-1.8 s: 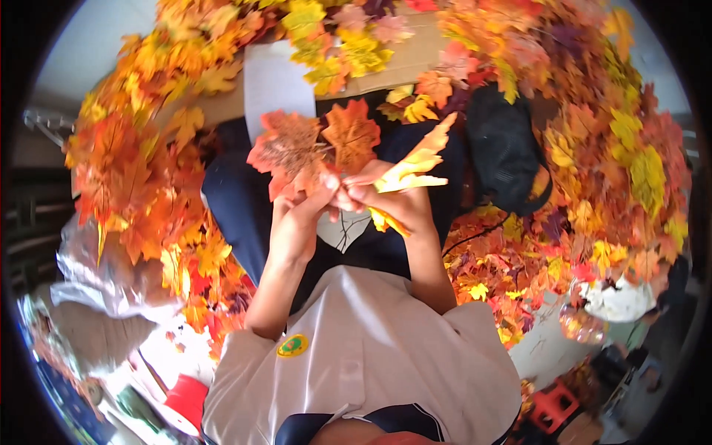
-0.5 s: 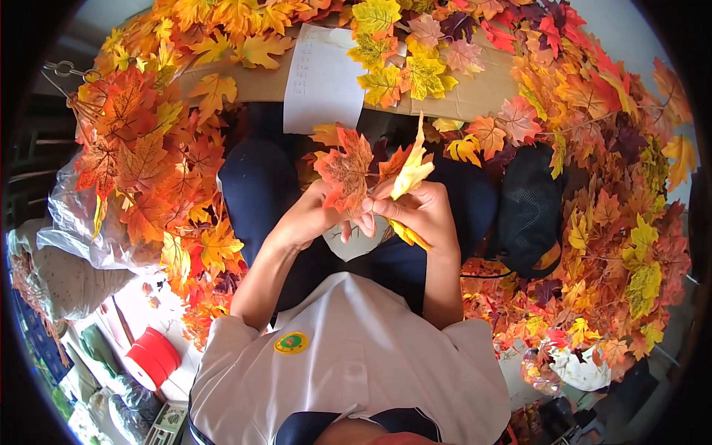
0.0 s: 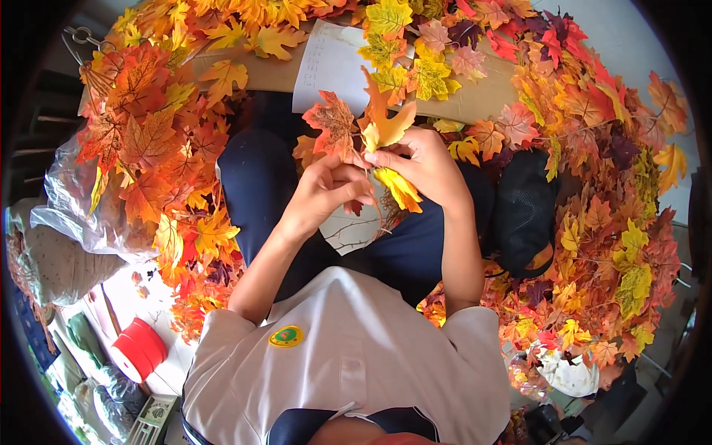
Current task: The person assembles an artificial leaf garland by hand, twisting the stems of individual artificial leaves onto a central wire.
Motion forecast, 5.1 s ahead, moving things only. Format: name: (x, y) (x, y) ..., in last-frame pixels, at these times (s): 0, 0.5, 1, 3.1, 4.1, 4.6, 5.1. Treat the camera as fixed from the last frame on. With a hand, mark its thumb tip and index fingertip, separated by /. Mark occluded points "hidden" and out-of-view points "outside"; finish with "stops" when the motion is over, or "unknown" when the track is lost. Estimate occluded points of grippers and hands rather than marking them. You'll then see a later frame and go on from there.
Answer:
leaf garland on brown wire: (343, 139) (333, 136) (320, 143) (311, 155) (335, 159) stops
yellow and peach leaf sprig: (386, 145) (381, 139) (365, 153) (320, 150) (352, 153) (357, 158) (354, 159)
orange leaf sprig: hidden hidden hidden (451, 126) (395, 206) (394, 211) (394, 201)
left hand: (364, 185)/(366, 171) (349, 166)/(350, 156) (336, 183)/(336, 173) (332, 190)/(333, 195) (349, 204)/(354, 207) (358, 208)/(363, 211) (356, 210)/(361, 211)
right hand: (374, 157)/(371, 151) (373, 204)/(378, 191) (364, 198)/(361, 197) (431, 100)/(430, 87) (379, 204)/(378, 193) (385, 213)/(379, 197) (376, 207)/(375, 189)

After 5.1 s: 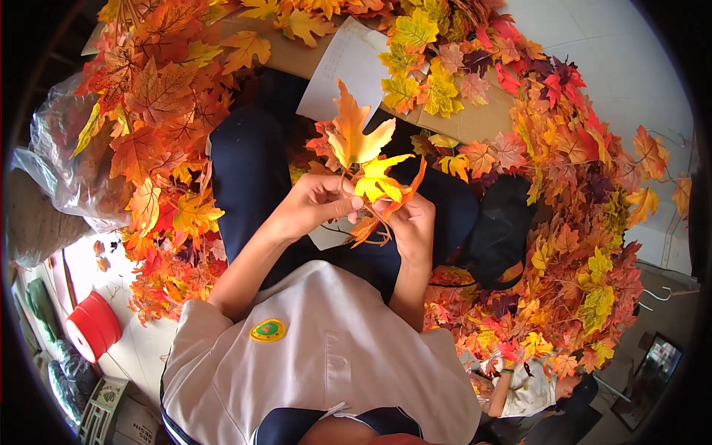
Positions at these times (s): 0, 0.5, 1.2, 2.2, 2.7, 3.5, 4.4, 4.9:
leaf garland on brown wire: (352, 154) (361, 170) (353, 168) (331, 126) (374, 132) (362, 140) (333, 135) (305, 137)
yellow and peach leaf sprig: (367, 154) (374, 165) (365, 164) (331, 113) (380, 123) (368, 129) (333, 126) (312, 132)
orange leaf sprig: (395, 200) (393, 211) (385, 207) (373, 135) (392, 143) (391, 155) (366, 146) (348, 156)
left hand: (361, 202)/(364, 204) (369, 211)/(369, 217) (362, 209)/(361, 213) (331, 148)/(344, 155) (362, 169)/(370, 170) (376, 189)/(376, 185) (359, 180)/(362, 181) (334, 193)/(333, 188)
right hand: (378, 202)/(378, 186) (377, 213)/(377, 198) (373, 215)/(370, 201) (375, 181)/(375, 172) (388, 183)/(379, 179) (390, 193)/(387, 194) (369, 187)/(371, 185) (409, 178)/(403, 177)

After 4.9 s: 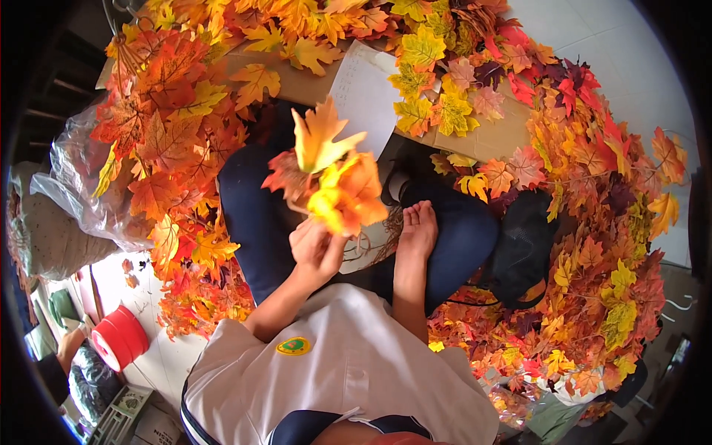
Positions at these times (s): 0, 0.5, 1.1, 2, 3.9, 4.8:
leaf garland on brown wire: (317, 172) (330, 155) (336, 153) (336, 181) (347, 172) (325, 170)
yellow and peach leaf sprig: (324, 167) (329, 145) (334, 145) (333, 172) (349, 163) (322, 163)
orange leaf sprig: (360, 189) (362, 166) (367, 166) (360, 183) (371, 179) (354, 171)
left hand: (349, 226)/(347, 221) (352, 195)/(352, 199) (362, 200)/(359, 200) (352, 235)/(348, 253) (361, 218)/(364, 220) (352, 210)/(356, 211)
right hand: (428, 202)/(421, 200) (402, 198)/(390, 211) (372, 217)/(375, 215) (394, 212)/(394, 215) (367, 231)/(370, 209) (373, 229)/(372, 211)

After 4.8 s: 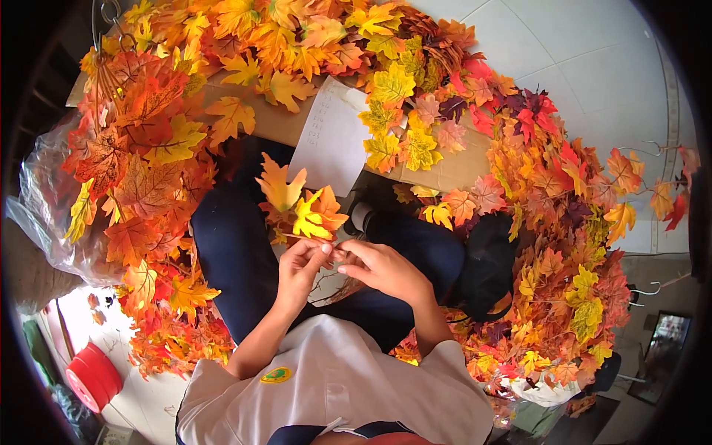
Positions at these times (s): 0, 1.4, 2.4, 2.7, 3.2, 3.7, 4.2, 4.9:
leaf garland on brown wire: (298, 209) (309, 196) (325, 215) (336, 203) (334, 210) (295, 198) (298, 176) (307, 210)
yellow and peach leaf sprig: (295, 202) (307, 188) (326, 203) (336, 196) (334, 200) (287, 189) (278, 155) (287, 206)
orange leaf sprig: (326, 209) (338, 200) (336, 229) (346, 216) (357, 214) (315, 198) (314, 163) (307, 197)
red and purple leaf sprig: hidden (486, 88) (358, 286) (358, 280) (453, 233) (414, 235) (402, 231) (351, 285)
left hand: (327, 248)/(330, 248) (332, 239)/(333, 232) (334, 295)/(338, 280) (338, 285)/(342, 274) (338, 273)/(343, 266) (311, 236)/(319, 235) (312, 199)/(310, 202) (326, 230)/(331, 238)
right hand: (348, 265)/(346, 247) (501, 97)/(503, 96) (350, 255)/(348, 241) (356, 244)/(359, 234) (428, 207)/(421, 195) (388, 240)/(385, 232) (371, 239)/(364, 239) (357, 256)/(354, 243)

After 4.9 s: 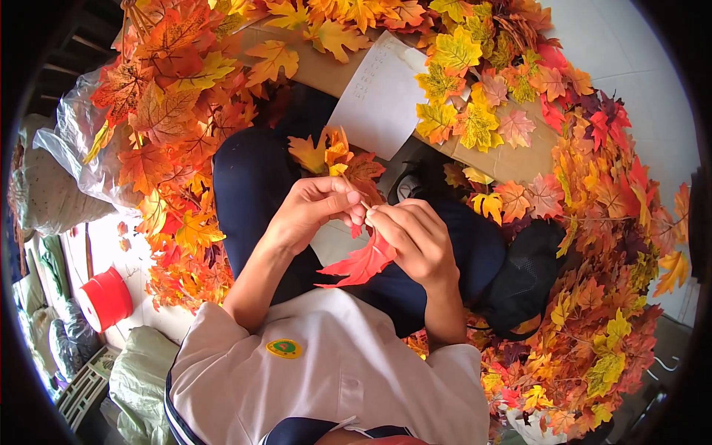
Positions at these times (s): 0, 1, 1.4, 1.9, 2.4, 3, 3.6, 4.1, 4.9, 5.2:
leaf garland on brown wire: (336, 165) (333, 158) (335, 160) (339, 160) (340, 163) (349, 174) (326, 171) (326, 172) (301, 151) (295, 151)
yellow and peach leaf sprig: (315, 156) (315, 150) (319, 153) (323, 152) (325, 154) (336, 163) (311, 157) (311, 157) (292, 142) (284, 139)
orange leaf sprig: (339, 150) (335, 138) (337, 142) (340, 143) (343, 147) (355, 157) hidden hidden hidden hidden
red and purple leaf sprig: (365, 258) (426, 228) (425, 230) (427, 226) (410, 226) (405, 230) (379, 189) (394, 190) (324, 188) (348, 192)
left hand: (353, 191)/(358, 202) (365, 201)/(371, 206) (365, 200)/(373, 206) (368, 200)/(375, 207) (369, 217)/(372, 227) (384, 225)/(387, 229) (362, 193)/(366, 201) (363, 200)/(369, 204) (319, 183)/(323, 183) (327, 186)/(335, 191)
right hand: (382, 228)/(379, 211) (385, 213)/(387, 198) (384, 213)/(386, 200) (387, 209)/(391, 200) (382, 221)/(386, 209) (416, 199)/(420, 180) (389, 229)/(396, 225) (394, 226)/(398, 224) (353, 210)/(356, 201) (360, 213)/(360, 202)

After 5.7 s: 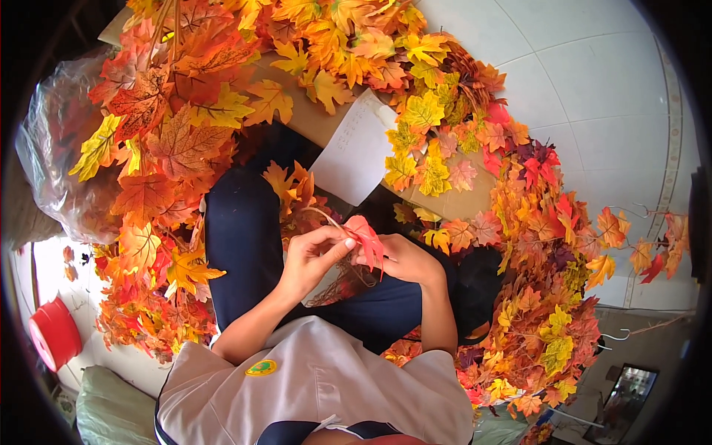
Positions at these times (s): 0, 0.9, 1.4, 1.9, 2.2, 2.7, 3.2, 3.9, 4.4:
leaf garland on brown wire: (298, 200) (319, 206) (320, 204) (321, 204) (314, 205) (298, 197) (287, 188) (301, 183) (343, 212)
yellow and peach leaf sprig: (285, 187) (306, 187) (308, 184) (309, 186) (303, 187) (291, 181) (275, 171) (285, 167) hidden
red and purple leaf sprig: (366, 241) (374, 261) (371, 263) (373, 261) (364, 260) (340, 257) (335, 256) (354, 199) (373, 219)
orange, yellow and pink leaf sprig: hidden hidden hidden hidden hidden hidden (383, 78) (361, 130) (362, 171)
left hand: (349, 244)/(353, 243) (359, 258)/(360, 260) (360, 260)/(356, 262) (362, 258)/(360, 260) (353, 256)/(352, 259) (328, 252)/(328, 253) (323, 252)/(322, 253) (335, 204)/(341, 205) (358, 210)/(363, 209)
right hand: (362, 259)/(357, 250) (390, 262)/(382, 243) (398, 211)/(397, 204) (405, 204)/(407, 200) (387, 159)/(390, 153) (333, 92)/(337, 93) (401, 77)/(409, 81) (399, 204)/(397, 190) (392, 217)/(396, 218)

